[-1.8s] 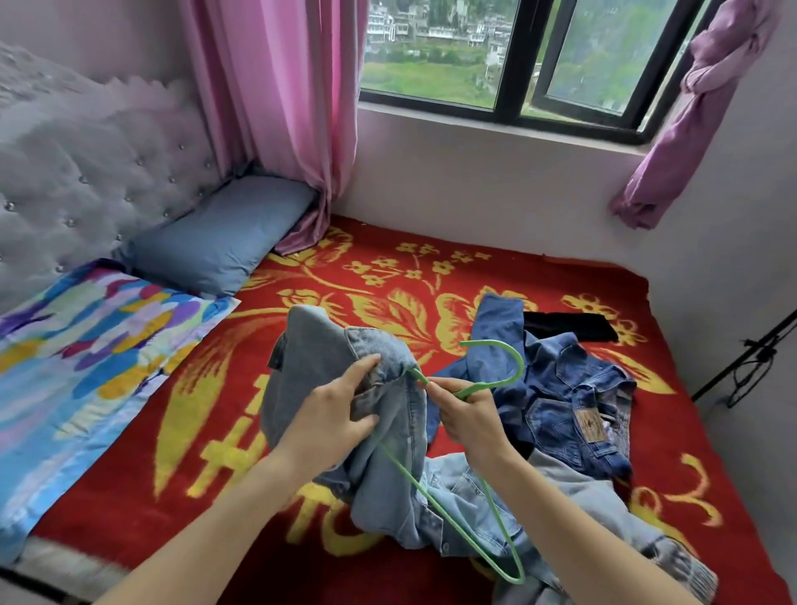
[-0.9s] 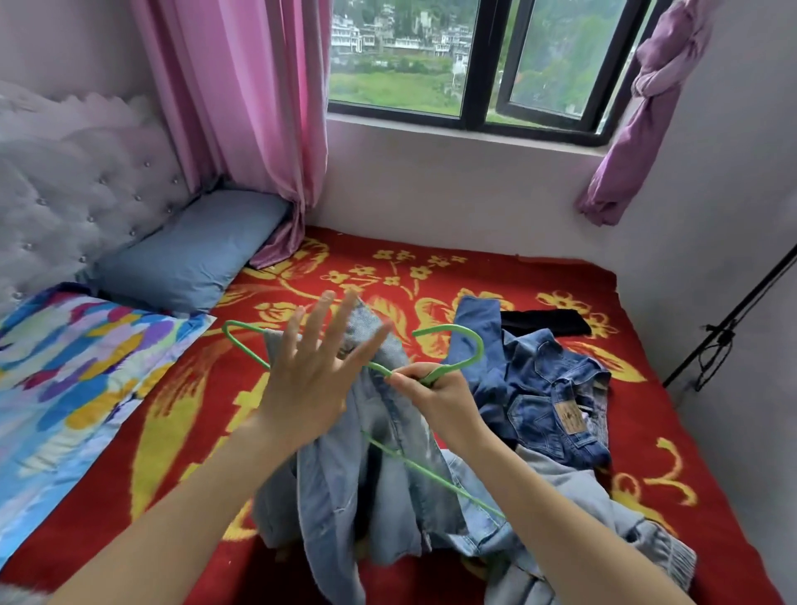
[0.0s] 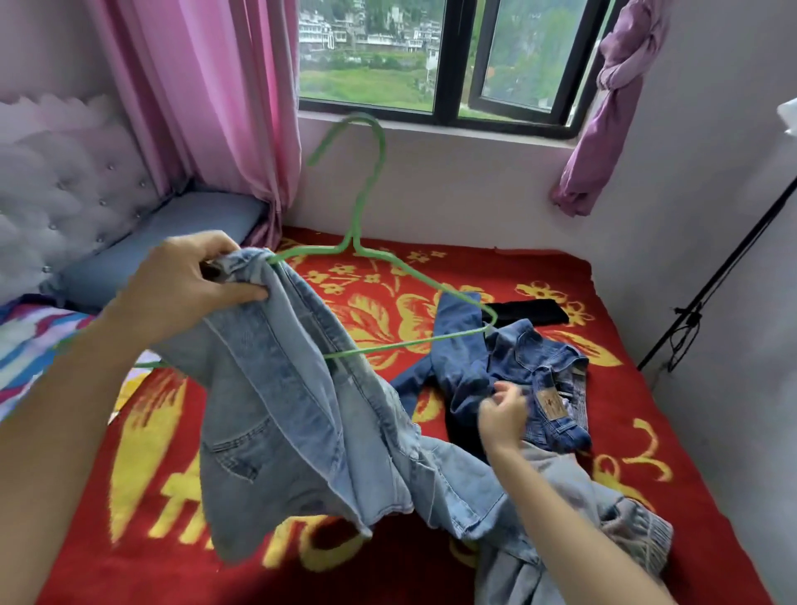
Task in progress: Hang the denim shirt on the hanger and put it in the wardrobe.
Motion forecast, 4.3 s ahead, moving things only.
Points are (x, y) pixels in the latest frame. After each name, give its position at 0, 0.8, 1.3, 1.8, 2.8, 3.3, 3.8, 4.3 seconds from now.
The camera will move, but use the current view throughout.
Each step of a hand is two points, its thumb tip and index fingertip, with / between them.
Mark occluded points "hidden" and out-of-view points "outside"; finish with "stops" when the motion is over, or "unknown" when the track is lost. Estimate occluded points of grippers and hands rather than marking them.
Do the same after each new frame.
light blue denim shirt: (330, 430) (343, 447) (396, 425) (359, 369) (297, 457) outside hidden hidden
green hanger: (342, 293) (284, 350) (346, 328) (287, 260) (234, 338) hidden hidden hidden
left hand: (271, 297)/(262, 263) (175, 380)/(187, 339) (270, 343)/(274, 312) (210, 258)/(194, 254) outside unknown
right hand: (483, 405)/(489, 394) (510, 318)/(505, 330) (523, 264)/(541, 286) (446, 298)/(474, 314) (335, 280)/(367, 292) outside/(33, 421) unknown

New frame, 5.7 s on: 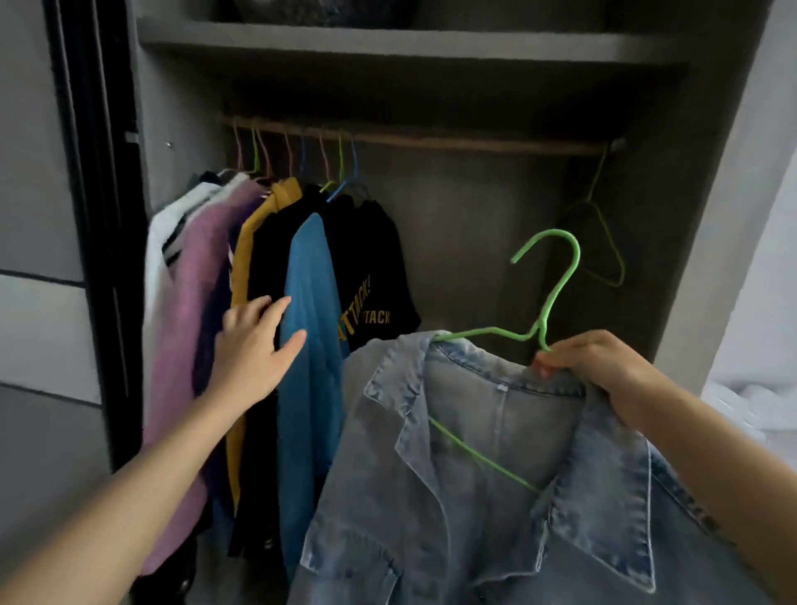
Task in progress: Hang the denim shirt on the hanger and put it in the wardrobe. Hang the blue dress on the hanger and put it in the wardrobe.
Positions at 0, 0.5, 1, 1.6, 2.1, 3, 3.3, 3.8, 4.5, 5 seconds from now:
light blue denim shirt: (498, 486) (418, 368) (352, 297) (356, 286) (347, 276) (347, 276) (347, 276) (347, 276) hidden hidden
green hanger: (523, 368) (409, 242) (366, 165) (357, 178) (356, 179) (356, 179) (356, 179) hidden hidden hidden
lime green hanger: (595, 231) (595, 231) (595, 231) (595, 231) (595, 231) (572, 203) (525, 229) (567, 398) outside hidden
left hand: (306, 326)/(284, 294) (298, 251)/(291, 218) (275, 231)/(275, 207) (278, 215)/(282, 194) (389, 238)/(379, 245) (432, 272)/(430, 270) (434, 275)/(422, 233) (430, 344)/(445, 345) outside unknown
right hand: (528, 359)/(536, 380) (427, 258)/(425, 268) (371, 173)/(376, 170) (357, 188)/(359, 195) (507, 200)/(530, 191) (597, 231)/(600, 221) (586, 256)/(584, 236) (699, 429)/(723, 435) unknown

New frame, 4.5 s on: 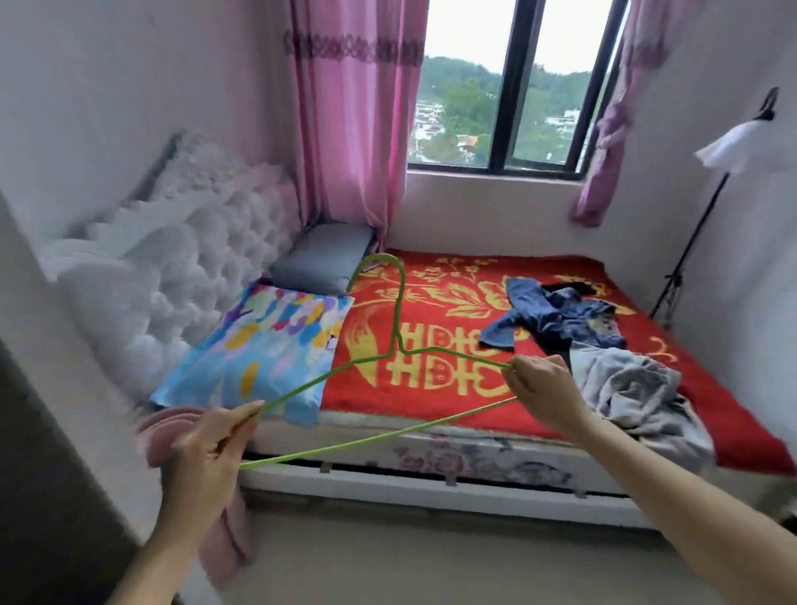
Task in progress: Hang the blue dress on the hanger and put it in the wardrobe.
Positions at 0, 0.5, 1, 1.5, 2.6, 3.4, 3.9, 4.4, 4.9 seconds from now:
lime green hanger: (392, 387) (631, 425) (775, 521) outside outside outside (595, 242) (549, 310) (537, 333)
blue dress: hidden hidden outside outside outside (658, 298) (496, 279) (444, 322) (446, 340)
left hand: (262, 420)/(270, 404) (531, 399)/(522, 404) (680, 427)/(680, 442) outside outside (611, 269)/(622, 263) (479, 254)/(482, 248) (404, 347)/(403, 342) (457, 338)/(452, 338)
right hand: (507, 364)/(517, 381) (663, 424)/(661, 432) (788, 480)/outside outside outside (775, 275)/(765, 270) (577, 250)/(573, 247) (531, 308)/(536, 307) (521, 333)/(523, 331)

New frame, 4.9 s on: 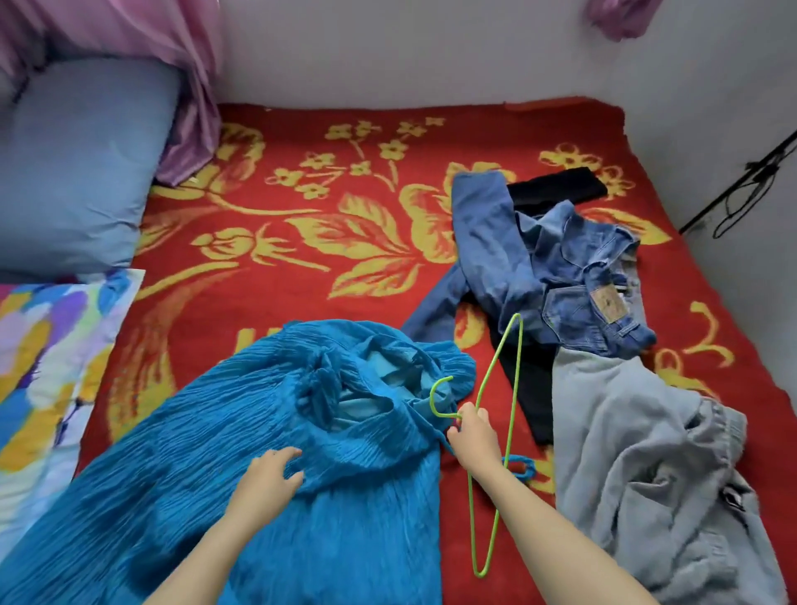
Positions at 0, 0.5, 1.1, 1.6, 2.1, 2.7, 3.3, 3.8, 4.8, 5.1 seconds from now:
lime green hanger: (488, 430) (467, 400) (473, 419) (416, 375) (445, 398) (295, 412) (115, 375) outside outside outside
blue dress: (274, 480) (297, 442) (299, 459) (244, 508) (148, 560) (97, 568) (63, 602) outside (118, 578) (84, 596)
left hand: (301, 470)/(299, 448) (393, 402)/(362, 390) (345, 396)/(346, 404) (241, 344)/(246, 319) (93, 333)/(92, 285) outside outside outside outside outside
right hand: (454, 427)/(459, 424) (439, 401)/(446, 394) (441, 425)/(449, 422) (420, 370)/(417, 363) (450, 343)/(452, 377) (284, 327)/(259, 395) (30, 356)/(211, 256) (115, 398)/(195, 388) (404, 321)/(352, 334) (406, 282)/(382, 311)

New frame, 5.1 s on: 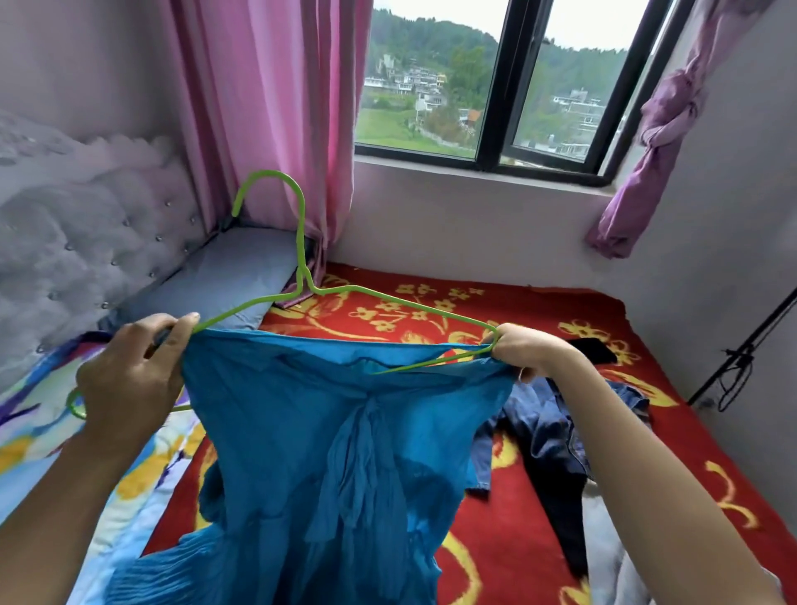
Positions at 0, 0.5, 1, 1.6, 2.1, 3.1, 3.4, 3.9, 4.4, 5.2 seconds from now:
lime green hanger: (305, 324) (328, 304) (309, 274) outside hidden hidden hidden hidden hidden hidden
blue dress: (336, 474) (346, 445) (317, 426) outside hidden hidden hidden hidden hidden hidden
left hand: (195, 313)/(196, 338) (198, 329)/(224, 285) (168, 300)/(191, 263) unknown
right hand: (500, 351)/(488, 363) (475, 309)/(476, 319) (427, 272)/(424, 248) (152, 238)/(154, 246) unknown

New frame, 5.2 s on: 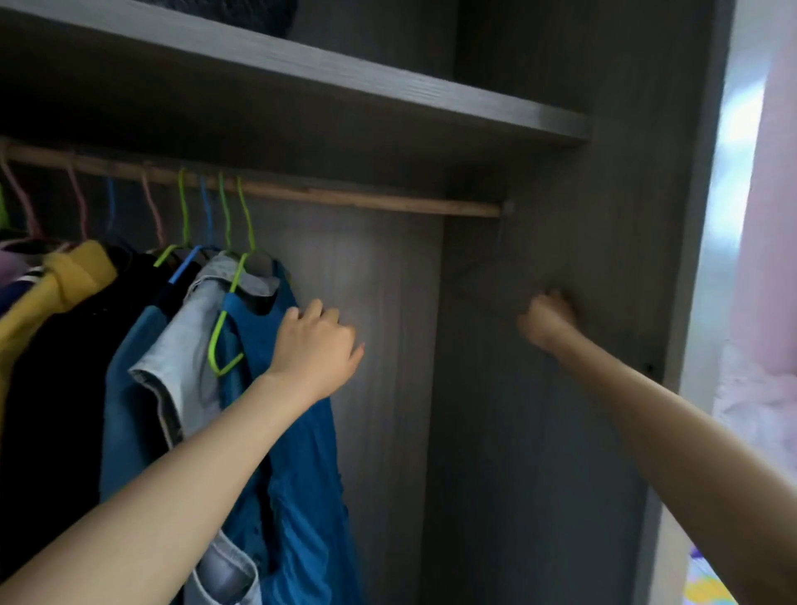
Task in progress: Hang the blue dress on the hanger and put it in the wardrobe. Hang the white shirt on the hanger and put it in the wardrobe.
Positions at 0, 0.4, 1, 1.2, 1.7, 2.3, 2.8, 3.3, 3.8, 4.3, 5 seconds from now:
purple wire hanger: (498, 274) (498, 276) (450, 296) (444, 448) outside hidden hidden hidden hidden hidden hidden
left hand: (367, 331)/(346, 327) (327, 388)/(312, 385) (383, 381)/(361, 341) (372, 445)/(332, 396) outside unknown
right hand: (517, 317)/(531, 298) (517, 310)/(523, 311) (530, 330)/(527, 333) (556, 429)/(557, 435) outside unknown

